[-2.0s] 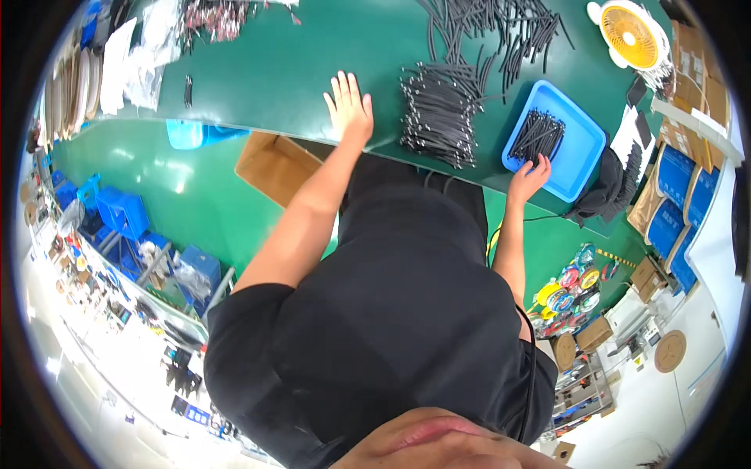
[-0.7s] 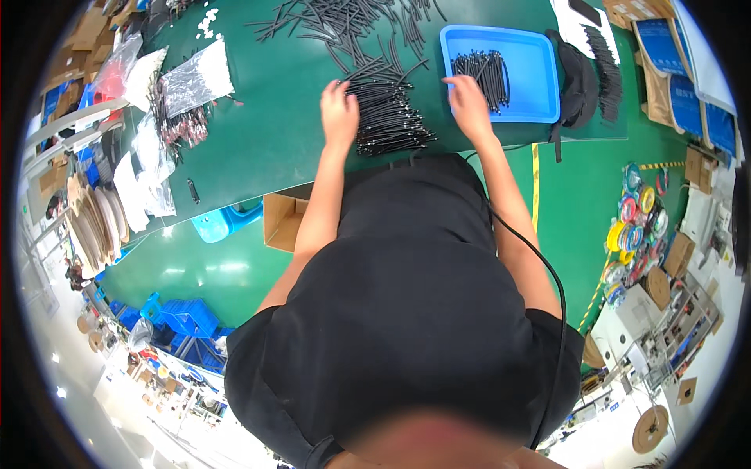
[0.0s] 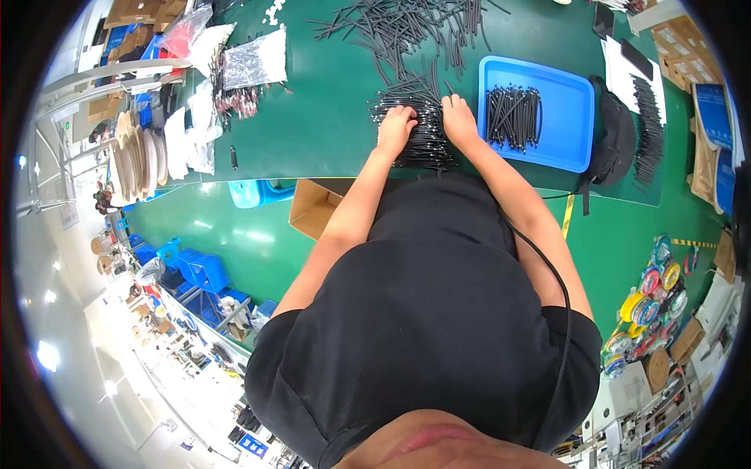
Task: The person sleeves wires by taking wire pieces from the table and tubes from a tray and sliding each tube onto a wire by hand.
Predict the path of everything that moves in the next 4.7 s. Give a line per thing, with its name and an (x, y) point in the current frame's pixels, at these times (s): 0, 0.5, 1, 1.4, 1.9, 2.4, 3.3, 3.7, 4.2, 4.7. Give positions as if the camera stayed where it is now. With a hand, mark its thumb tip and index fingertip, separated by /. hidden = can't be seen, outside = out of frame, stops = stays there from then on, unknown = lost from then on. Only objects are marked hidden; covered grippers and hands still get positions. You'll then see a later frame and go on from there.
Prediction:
black wire with metal terminals: hidden (406, 114) (419, 147) (425, 170) (433, 153) (458, 187) (508, 140) (502, 115) hidden hidden
black sleeve tube: (451, 93) (451, 106) (485, 149) (492, 180) (474, 176) (462, 193) (508, 140) (502, 115) hidden hidden
black wire with metal terminals: hidden hidden hidden hidden hidden hidden hidden hidden (393, 106) (427, 131)
black sleeve tube: hidden hidden (456, 107) (456, 107) (456, 107) (456, 107) (456, 107) (456, 107) (464, 101) (482, 131)
left hand: (416, 121)/(413, 117) (390, 104)/(393, 103) (439, 143)/(441, 137) (451, 177)/(452, 169) (397, 94)/(463, 128) (446, 112)/(491, 157) (405, 93)/(431, 101) (416, 127)/(414, 108) (403, 108)/(401, 104) (451, 130)/(452, 125)
right hand: (449, 114)/(445, 105) (447, 118)/(447, 111) (467, 142)/(465, 138) (469, 174)/(472, 169) (454, 168)/(449, 166) (451, 157)/(446, 172) (519, 119)/(503, 113) (495, 100)/(497, 90) (465, 99)/(468, 91) (468, 126)/(463, 116)

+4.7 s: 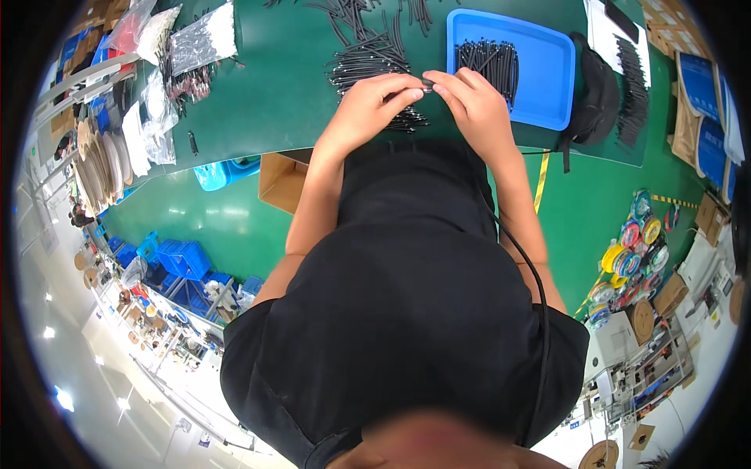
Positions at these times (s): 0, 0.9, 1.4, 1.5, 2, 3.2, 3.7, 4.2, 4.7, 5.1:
black wire with metal terminals: (392, 95) (372, 117) (377, 120) (365, 117) (412, 147) hidden hidden hidden hidden hidden
black sleeve tube: (458, 100) (447, 140) (443, 171) (435, 177) (414, 190) hidden hidden hidden hidden hidden
black wire with metal terminals: hidden hidden hidden hidden hidden hidden (374, 86) (369, 99) (369, 122) (376, 132)
black sleeve tube: hidden hidden hidden hidden hidden (400, 34) (432, 70) (449, 103) (448, 117) (451, 133)
left hand: (419, 93)/(419, 86) (401, 113)/(400, 105) (333, 87)/(358, 71) (259, 81)/(321, 55) (331, 75)/(442, 99) (383, 99)/(381, 86) (382, 92)/(379, 88) (394, 93)/(392, 89) (392, 118)/(393, 113) (394, 132)/(396, 128)
right hand: (438, 88)/(432, 77) (425, 116)/(423, 105) (422, 126)/(424, 120) (420, 126)/(422, 120) (392, 143)/(384, 139) (397, 48)/(401, 41) (428, 72)/(423, 60) (431, 96)/(426, 81) (432, 114)/(423, 102) (429, 126)/(426, 118)

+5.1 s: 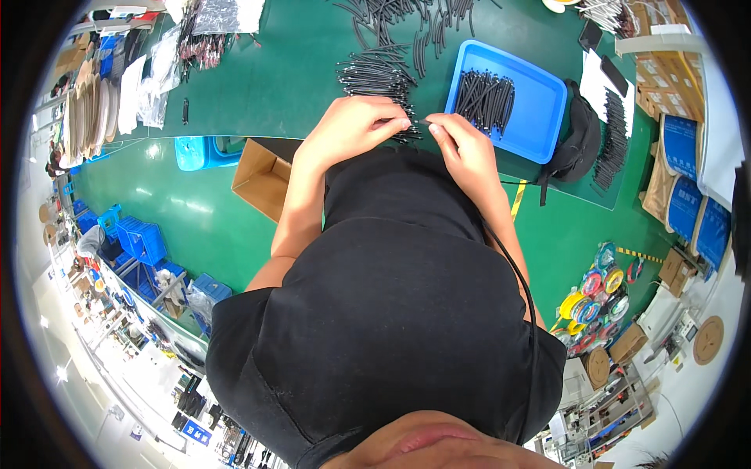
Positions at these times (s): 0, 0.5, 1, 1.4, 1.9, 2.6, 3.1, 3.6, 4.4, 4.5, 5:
black wire with metal terminals: (385, 121) (393, 114) (426, 134) (429, 137) (485, 99) hidden hidden hidden hidden hidden hidden
black sleeve tube: (453, 135) (449, 143) (431, 142) (431, 143) (485, 99) hidden hidden hidden hidden hidden hidden
black wire with metal terminals: hidden hidden hidden hidden hidden (372, 78) (392, 95) (390, 113) (425, 131) (425, 132) (428, 144)
black sleeve tube: hidden hidden hidden hidden hidden (407, 79) (458, 111) (450, 127) (433, 142) (433, 143) (430, 150)
left hand: (403, 123)/(404, 122) (363, 40)/(413, 65) (404, 45)/(469, 106) (395, 44)/(476, 114) (380, 90)/(378, 78) (365, 81)/(366, 80) (409, 94)/(408, 90) (420, 114)/(411, 109) (406, 56)/(457, 100) (406, 56)/(457, 101) (411, 63)/(459, 105)
right hand: (435, 125)/(433, 119) (425, 129)/(417, 131) (426, 118)/(410, 131) (428, 116)/(415, 128) (477, 91)/(491, 84) (416, 85)/(418, 79) (448, 110)/(441, 95) (433, 121)/(429, 108) (421, 123)/(409, 126) (422, 124)/(409, 127) (422, 135)/(408, 135)

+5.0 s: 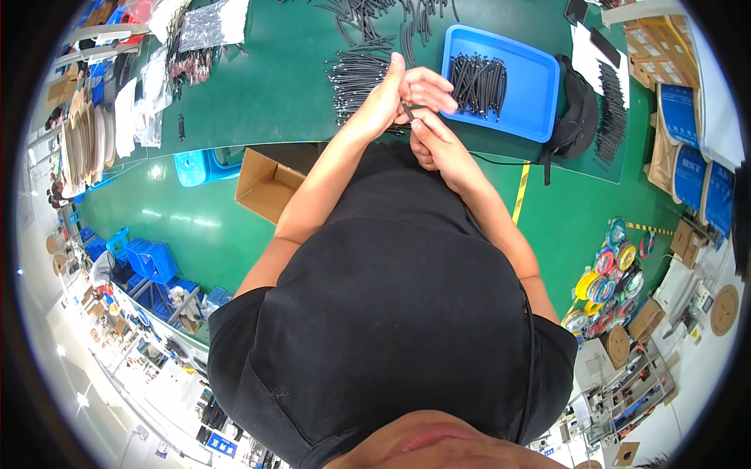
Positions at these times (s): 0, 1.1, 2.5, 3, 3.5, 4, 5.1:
black wire with metal terminals: (421, 131) (435, 111) (439, 118) (441, 119) (452, 106) (479, 82) hidden
black sleeve tube: (425, 137) (435, 113) (439, 121) (441, 119) (452, 106) (479, 82) hidden
left hand: (394, 51)/(449, 88) (429, 72)/(444, 68) (431, 79)/(444, 81) (428, 72)/(439, 65) (362, 88)/(364, 84) (372, 97)/(373, 86) (389, 73)/(393, 77)
right hand: (414, 123)/(401, 124) (438, 90)/(426, 93) (441, 102)/(427, 100) (446, 97)/(434, 96) (450, 99)/(456, 86) (464, 67)/(477, 60) (399, 92)/(400, 86)

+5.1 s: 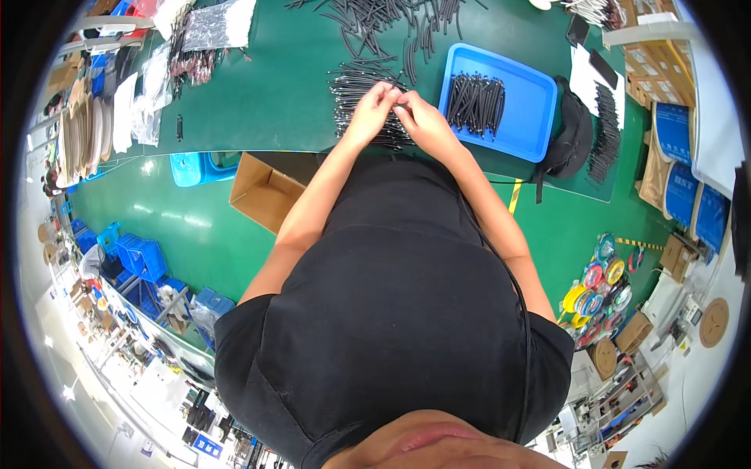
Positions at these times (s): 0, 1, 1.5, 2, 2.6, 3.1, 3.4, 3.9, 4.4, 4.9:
black wire with metal terminals: (381, 100) (391, 106) (380, 126) (391, 130) (404, 138) (423, 150) (425, 152) (440, 142) (484, 125) (513, 114)
black sleeve tube: (408, 110) (462, 112) (445, 135) (423, 142) (414, 142) (427, 152) (429, 153) (440, 142) (484, 125) (513, 114)
left hand: (393, 89)/(396, 94) (402, 106)/(401, 99) (404, 125)/(404, 119) (348, 65)/(415, 89) (357, 66)/(419, 94) (399, 74)/(445, 111) (404, 76)/(447, 114) (377, 67)/(422, 92) (378, 108)/(380, 93) (380, 107)/(378, 102)
right hand: (402, 109)/(402, 103) (444, 104)/(443, 100) (421, 129)/(420, 121) (396, 138)/(397, 127) (391, 137)/(388, 123) (408, 150)/(402, 140) (411, 150)/(403, 139) (427, 132)/(418, 123) (430, 85)/(433, 73) (395, 79)/(399, 76)

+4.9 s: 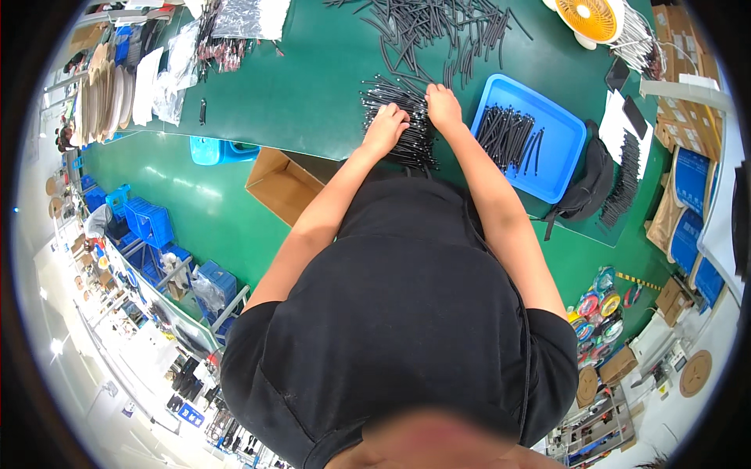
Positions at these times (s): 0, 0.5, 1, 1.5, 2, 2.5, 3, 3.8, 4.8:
black wire with metal terminals: (401, 117) (419, 115) (411, 128) (416, 136) (413, 155) (425, 154) (443, 171) (450, 182) (503, 134)
black sleeve tube: (426, 80) (445, 138) (471, 147) (473, 155) (465, 172) (455, 178) (451, 177) (452, 182) (503, 134)
left hand: (409, 126)/(407, 120) (423, 106)/(422, 104) (428, 127)/(425, 122) (435, 137)/(432, 131) (438, 160)/(434, 153) (401, 97)/(440, 125) (424, 112)/(463, 146) (441, 122)/(469, 161) (390, 108)/(403, 117)
right hand: (427, 97)/(432, 94) (439, 138)/(438, 130) (458, 144)/(455, 128) (464, 148)/(460, 136) (453, 166)/(450, 156) (436, 168)/(434, 158) (436, 170)/(427, 164) (439, 174)/(430, 168) (488, 136)/(510, 126)

